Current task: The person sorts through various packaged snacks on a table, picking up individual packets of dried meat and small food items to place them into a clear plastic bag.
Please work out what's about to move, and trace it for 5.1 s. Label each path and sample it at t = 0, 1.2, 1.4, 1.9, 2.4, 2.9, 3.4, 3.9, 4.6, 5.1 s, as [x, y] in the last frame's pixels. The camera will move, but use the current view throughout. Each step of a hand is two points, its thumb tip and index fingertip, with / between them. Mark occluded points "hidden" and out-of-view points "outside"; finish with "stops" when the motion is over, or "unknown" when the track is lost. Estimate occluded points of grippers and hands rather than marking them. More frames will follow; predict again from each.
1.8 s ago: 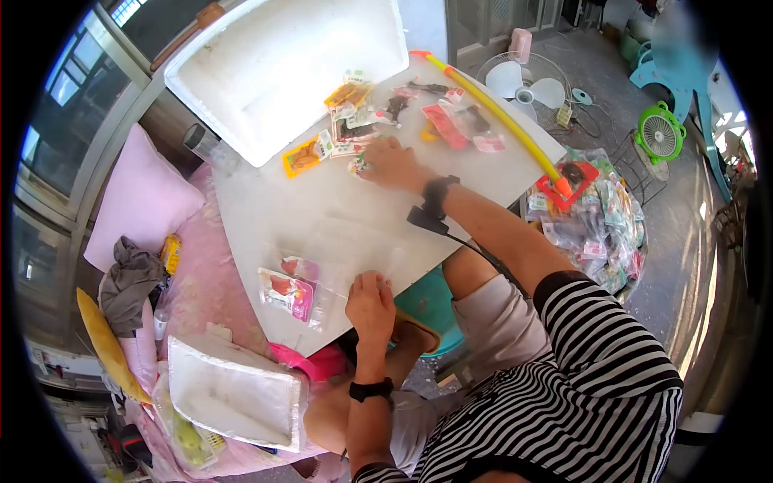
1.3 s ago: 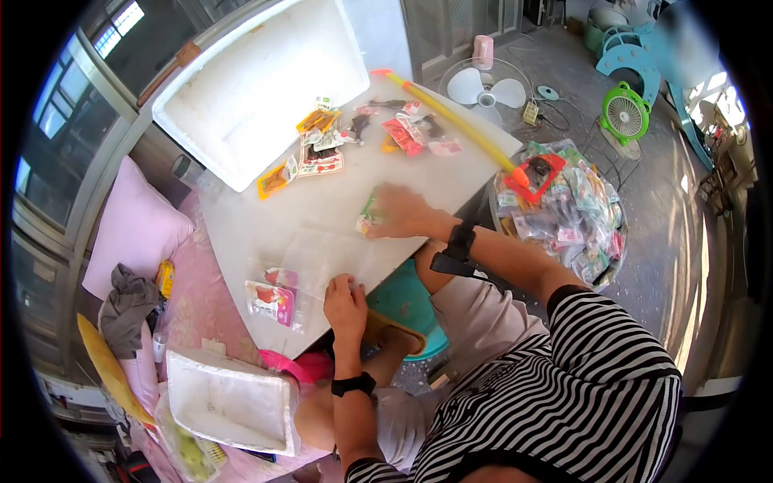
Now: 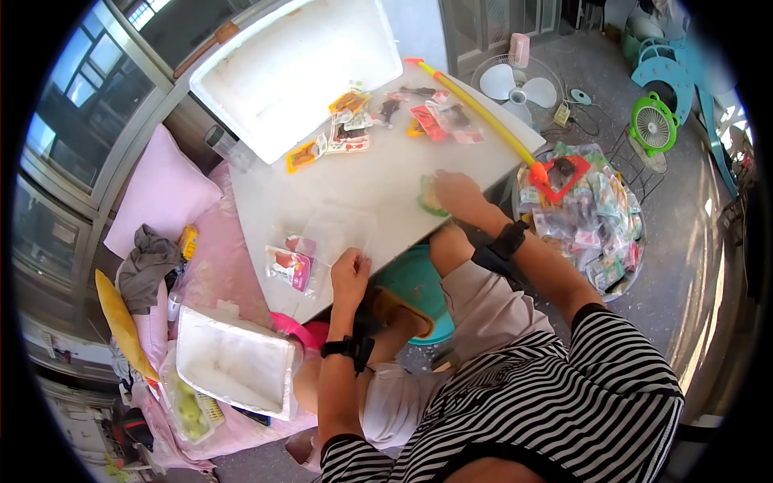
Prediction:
green snack packet: [431, 194] [393, 238] [390, 252] [361, 232] [345, 231] [339, 219] [344, 224] [344, 224] [319, 217] [320, 214]
clear plastic bag: [338, 232] [351, 244] [352, 242] [352, 235] [341, 230] [340, 223] [343, 229] [344, 228] [320, 222] [322, 222]
red snack packet: [429, 122] [429, 122] [429, 122] [429, 122] [429, 122] [429, 122] [429, 122] [382, 166] [429, 144] [431, 145]
yellow snack packet with white label: [414, 129] [414, 129] [414, 129] [414, 129] [414, 129] [414, 129] [414, 129] [378, 177] stops
dark dried meat packet with pink label: [461, 124] [461, 124] [461, 124] [461, 124] [461, 124] [461, 124] [461, 124] [414, 146] [404, 161] [404, 161]
left hand: [366, 261]/[362, 259] [379, 256]/[377, 253] [374, 256]/[373, 251] [364, 255]/[367, 245] [374, 261]/[379, 242] [366, 257]/[368, 239] [372, 259]/[371, 241] [372, 256]/[372, 238] [335, 256]/[330, 240] [255, 357]/[247, 365]
right hand: [435, 187]/[438, 184] [402, 258]/[398, 248] [412, 264]/[406, 262] [392, 238]/[386, 244] [376, 239]/[370, 241] [361, 234]/[349, 229] [424, 165]/[430, 149] [395, 185]/[390, 162] [440, 170]/[441, 148] [441, 169]/[444, 148]

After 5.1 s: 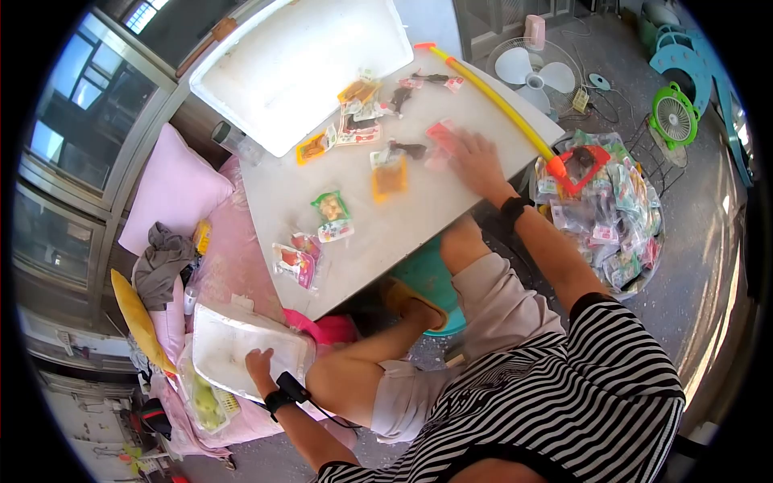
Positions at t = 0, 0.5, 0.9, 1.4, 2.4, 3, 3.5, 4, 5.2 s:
red snack packet: [443, 136] [446, 134] [449, 136] [455, 143] [455, 143] [455, 143] [454, 135] [427, 260] [351, 227]
clear plastic bag: hidden hidden [236, 335] [324, 269] [339, 235] [349, 229] [349, 231] [349, 236] [341, 233]
left hand: [269, 350]/[262, 358] [265, 352]/[264, 355] [214, 346]/[217, 349] [296, 267]/[297, 268] [341, 255]/[342, 260] [376, 263]/[373, 252] [378, 261]/[372, 249] [375, 263]/[370, 251] [372, 265]/[371, 249]
right hand: [454, 162]/[457, 140] [456, 163]/[458, 140] [455, 160]/[459, 139] [404, 243]/[393, 222] [386, 242]/[397, 250] [415, 214]/[422, 199] [460, 153]/[479, 142] [443, 266]/[449, 263] [392, 242]/[382, 231]

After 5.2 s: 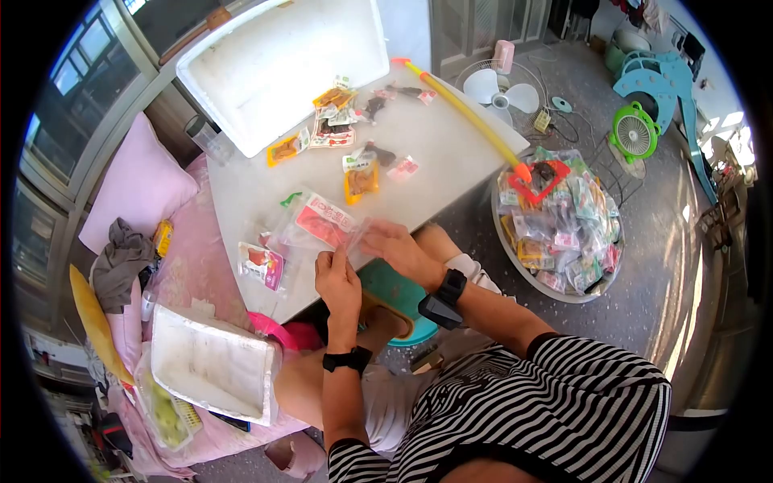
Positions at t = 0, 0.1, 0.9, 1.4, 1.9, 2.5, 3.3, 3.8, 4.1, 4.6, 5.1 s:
red snack packet: [326, 222] [326, 221] [313, 234] [310, 233] [321, 229] [317, 233] [267, 249] [265, 250] [278, 250] stops
clear plastic bag: [316, 227] [317, 225] [306, 238] [305, 238] [313, 232] [309, 235] [263, 253] [263, 255] [280, 256] stops
left hand: [347, 262]/[346, 245] [345, 260]/[343, 243] [351, 261]/[344, 244] [348, 264]/[338, 247] [348, 264]/[336, 243] [338, 266]/[334, 245] [309, 268]/[302, 242] [277, 282]/[269, 272] [356, 272]/[347, 265] [338, 260]/[336, 261] [329, 254]/[329, 265]
right hand: [369, 237]/[358, 227] [372, 238]/[361, 230] [357, 233]/[345, 225] [355, 224]/[346, 229] [364, 236]/[355, 237] [354, 257]/[344, 251] [321, 242]/[306, 245] [342, 257]/[343, 244] [359, 239]/[362, 233] [364, 235]/[378, 240] [360, 246]/[362, 252]

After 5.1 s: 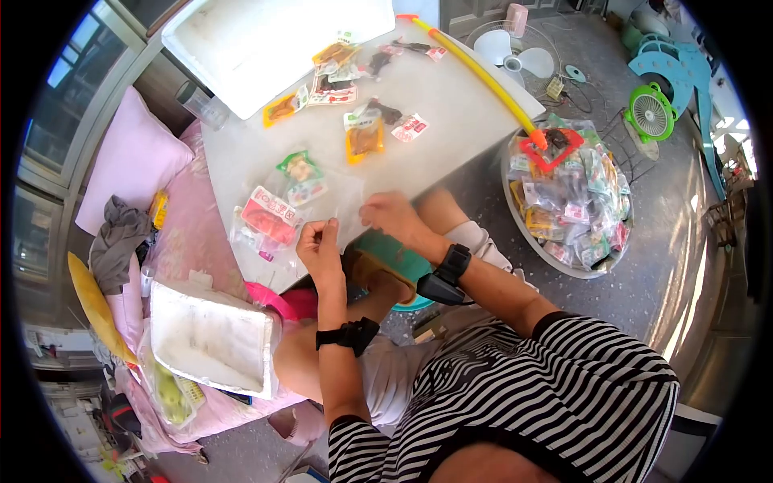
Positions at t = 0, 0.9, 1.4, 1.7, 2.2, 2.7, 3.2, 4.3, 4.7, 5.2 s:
clear plastic bag: [336, 203] [335, 186] [321, 180] [348, 188] [346, 189] [350, 185] [344, 191] [346, 200] [327, 201] [318, 179]
yellow snack packet with white label: [364, 135] [359, 133] [387, 166] [412, 142] [421, 191] [408, 153] [422, 200] [352, 198] [331, 200] [322, 176]
left hand: [328, 220]/[329, 231] [346, 219]/[347, 211] [344, 213]/[340, 201] [366, 219]/[360, 207] [361, 220]/[357, 211] [362, 218]/[356, 208] [361, 217]/[356, 211] [368, 227]/[367, 212] [364, 228]/[363, 211] [369, 225]/[367, 206]
right hand: [362, 211]/[364, 218] [366, 154]/[364, 141] [389, 191]/[386, 168] [416, 158]/[424, 150] [444, 173]/[430, 183] [412, 180]/[422, 151] [436, 215]/[424, 207] [381, 212]/[382, 209] [369, 205]/[360, 207] [360, 197]/[348, 181]

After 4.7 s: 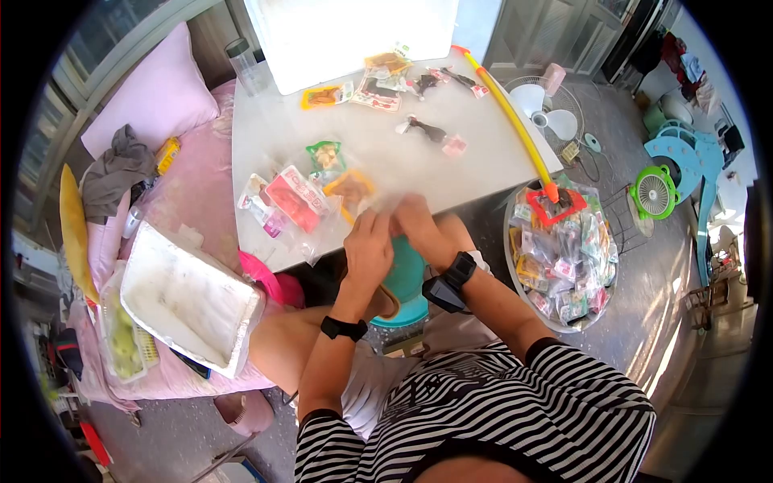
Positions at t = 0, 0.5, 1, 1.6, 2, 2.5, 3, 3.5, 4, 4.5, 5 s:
clear plastic bag: [355, 193] [356, 169] [358, 183] [358, 180] [360, 182] [359, 180] [360, 181] [366, 185] [356, 183] stops
yellow snack packet with white label: [354, 194] [355, 168] [357, 183] [357, 179] [359, 181] [358, 180] [358, 180] [364, 183] [353, 177] hidden hidden
yellow-orange snack packet: [326, 97] [326, 97] [326, 97] [323, 86] [327, 105] [320, 102] [433, 195] [413, 207] [384, 213] [355, 181] [349, 179]
left hand: [384, 228]/[388, 212] [391, 226]/[395, 208] [389, 223]/[384, 206] [391, 225]/[384, 200] [392, 221]/[386, 200] [390, 222]/[383, 198] [385, 217]/[385, 203] [391, 217]/[396, 204] [379, 213]/[382, 201] [384, 219]/[387, 206] [371, 218]/[363, 198]
right hand: [391, 209]/[382, 209] [391, 197]/[382, 180] [403, 139]/[408, 146] [323, 109]/[329, 93] [342, 114]/[339, 110] [332, 113]/[334, 106] [454, 191]/[444, 184] [430, 205]/[423, 202] [403, 214]/[394, 209] [395, 208]/[389, 208] [420, 162]/[421, 175]

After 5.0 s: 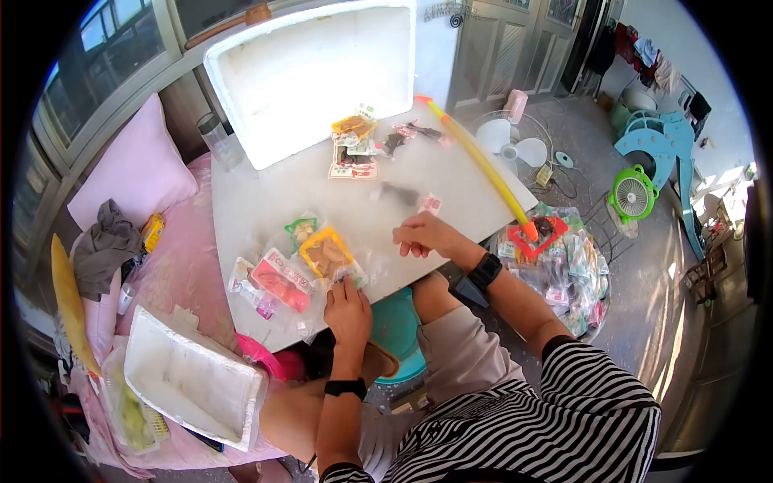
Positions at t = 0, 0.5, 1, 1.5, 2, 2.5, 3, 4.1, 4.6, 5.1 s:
clear plastic bag: [335, 258] [334, 259] [333, 258] [335, 265] [334, 265] [331, 268] [333, 268] [483, 275] [580, 244] hidden
yellow snack packet with white-green label: [354, 126] [355, 125] [398, 206] [413, 268] [400, 288] [329, 261] [327, 263] [452, 273] [566, 233] hidden
left hand: [358, 293]/[347, 275] [359, 291]/[347, 274] [363, 290]/[350, 273] [364, 297]/[363, 298] [362, 299]/[362, 287] [363, 298]/[362, 285] [382, 308]/[371, 288] [417, 332]/[400, 306] [406, 324]/[396, 303] [361, 317]/[354, 301]
right hand: [396, 234]/[400, 245] [356, 133]/[357, 143] [414, 193]/[412, 193] [435, 270]/[433, 259] [424, 286]/[419, 280] [375, 284]/[369, 274] [398, 264]/[394, 268] [488, 261]/[473, 265] [604, 258]/[602, 264] [708, 307]/[699, 291]

